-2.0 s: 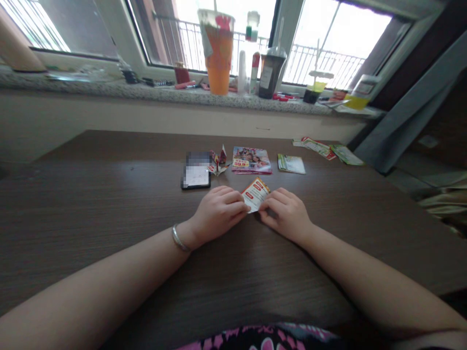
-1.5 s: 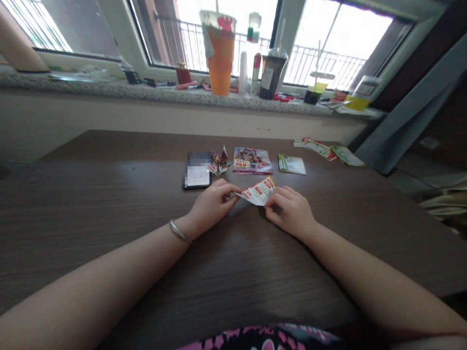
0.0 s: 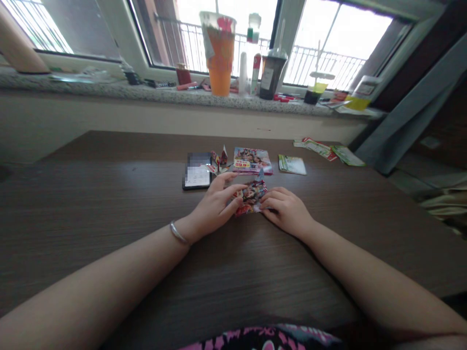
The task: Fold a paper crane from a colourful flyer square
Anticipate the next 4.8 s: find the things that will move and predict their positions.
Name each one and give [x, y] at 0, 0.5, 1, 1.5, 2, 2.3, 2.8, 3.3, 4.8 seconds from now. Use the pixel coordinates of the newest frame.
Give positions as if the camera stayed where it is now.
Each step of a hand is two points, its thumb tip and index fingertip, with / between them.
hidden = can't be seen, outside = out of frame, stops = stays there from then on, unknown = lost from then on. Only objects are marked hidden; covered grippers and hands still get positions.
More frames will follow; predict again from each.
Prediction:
left hand: [241, 199]/[246, 189] [239, 200]/[243, 196] [242, 211]/[249, 210] [247, 217]/[254, 214] [247, 212]/[251, 209] [248, 215]/[254, 214] [246, 218]/[256, 214] [244, 217]/[257, 213] [242, 218]/[259, 208]
right hand: [263, 209]/[261, 211] [263, 209]/[262, 211] [266, 207]/[264, 209] [263, 212]/[259, 214] [261, 212]/[258, 213] [262, 209]/[259, 210] [263, 202]/[261, 199] [265, 196]/[265, 194] [266, 195]/[270, 197]

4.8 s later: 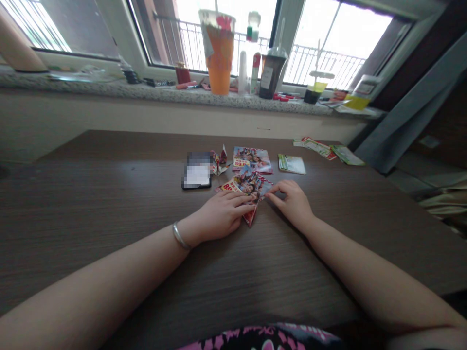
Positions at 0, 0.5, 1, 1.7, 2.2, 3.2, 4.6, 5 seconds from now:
colourful creased flyer square: [248, 191] [249, 192] [250, 194] [251, 195] [251, 194] [252, 195] [255, 205] [252, 204]
left hand: [242, 217]/[258, 208] [244, 219]/[259, 211] [249, 226]/[260, 221] [249, 226]/[263, 216] [249, 224]/[262, 213] [252, 224]/[259, 207] [255, 231]/[257, 184] [252, 223]/[255, 181]

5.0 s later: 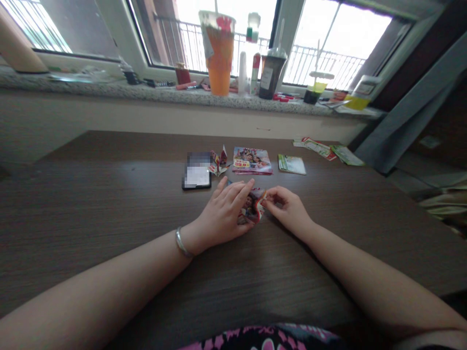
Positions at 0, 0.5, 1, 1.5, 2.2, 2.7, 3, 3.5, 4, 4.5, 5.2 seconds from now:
colourful creased flyer square: [252, 205] [249, 206] [248, 206] [248, 206] [248, 203] [249, 202] [250, 200] [255, 201] [258, 192] [259, 193] [261, 196]
left hand: [252, 224]/[255, 183] [251, 219]/[254, 180] [253, 216]/[252, 181] [247, 221]/[254, 184] [251, 214]/[256, 181] [247, 222]/[250, 176] [246, 217]/[253, 186] [252, 210]/[257, 199] [257, 208]/[258, 202] [253, 205]/[254, 203] [253, 207]/[258, 201]
right hand: [265, 202]/[263, 201] [263, 204]/[263, 202] [256, 215]/[254, 208] [258, 211]/[254, 205] [259, 208]/[256, 206] [264, 203]/[261, 199] [264, 203]/[261, 200] [268, 200]/[270, 203] [272, 204]/[268, 203] [271, 206]/[268, 201] [273, 204]/[270, 205]

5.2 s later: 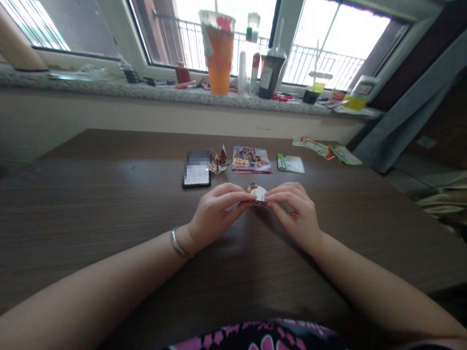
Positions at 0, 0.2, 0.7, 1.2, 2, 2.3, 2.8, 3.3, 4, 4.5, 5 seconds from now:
left hand: [250, 205]/[255, 200] [250, 206]/[254, 200] [248, 203]/[250, 203] [249, 208]/[248, 211] [249, 210]/[248, 213] [249, 211]/[248, 213] [249, 211]/[246, 216] [248, 210]/[243, 215] [246, 210]/[243, 214] [246, 210]/[243, 213] [240, 201]/[239, 201]
right hand: [269, 202]/[266, 203] [268, 201]/[265, 201] [266, 203]/[265, 204] [263, 207]/[262, 208] [260, 211]/[256, 213] [258, 211]/[255, 215] [260, 210]/[257, 212] [263, 205]/[260, 207] [263, 204]/[261, 207] [264, 205]/[262, 208] [268, 205]/[268, 208]

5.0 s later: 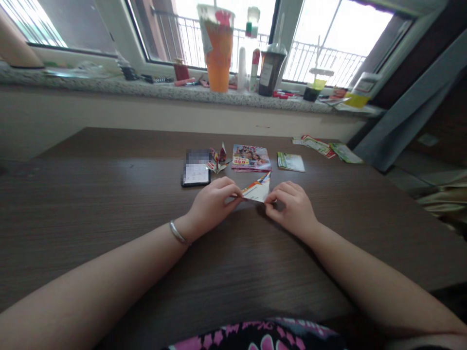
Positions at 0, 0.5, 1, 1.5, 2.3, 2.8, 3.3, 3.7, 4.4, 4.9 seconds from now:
colourful creased flyer square: [257, 190] [259, 188] [256, 189] [252, 189] [254, 187] [249, 192] stops
left hand: [241, 198]/[240, 199] [236, 193]/[238, 192] [237, 188]/[236, 191] [236, 189]/[233, 189] [238, 193]/[240, 191] [235, 189]/[237, 182] [235, 194]/[235, 189] [241, 207]/[248, 205] [243, 218]/[250, 220] [245, 222]/[258, 220]
right hand: [270, 202]/[269, 206] [271, 201]/[272, 205] [269, 203]/[267, 206] [266, 202]/[264, 204] [269, 196]/[265, 193] [261, 208]/[261, 209] [262, 208]/[261, 210] [264, 206]/[261, 207] [265, 208]/[261, 209] [265, 202]/[261, 204]

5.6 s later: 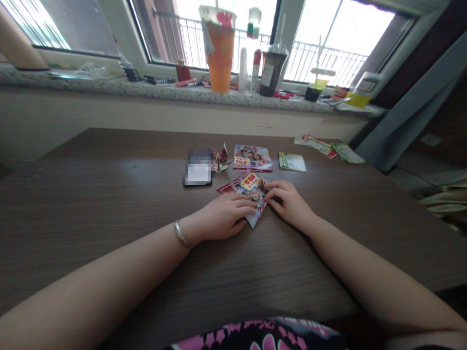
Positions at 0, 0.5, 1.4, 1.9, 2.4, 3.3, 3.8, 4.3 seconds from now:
colourful creased flyer square: [250, 193] [250, 194] [250, 195] [251, 196] [253, 197] [254, 197] [256, 196] [255, 204]
left hand: [246, 221]/[261, 215] [247, 221]/[259, 212] [253, 230]/[266, 214] [252, 230]/[267, 219] [251, 231]/[266, 220] [252, 223]/[257, 207] [252, 230]/[260, 194] [254, 228]/[260, 189]
right hand: [268, 200]/[265, 202] [267, 202]/[265, 203] [268, 198]/[265, 200] [268, 195]/[263, 189] [270, 194]/[267, 191] [269, 199]/[267, 190] [270, 190]/[278, 184] [267, 202]/[267, 196]

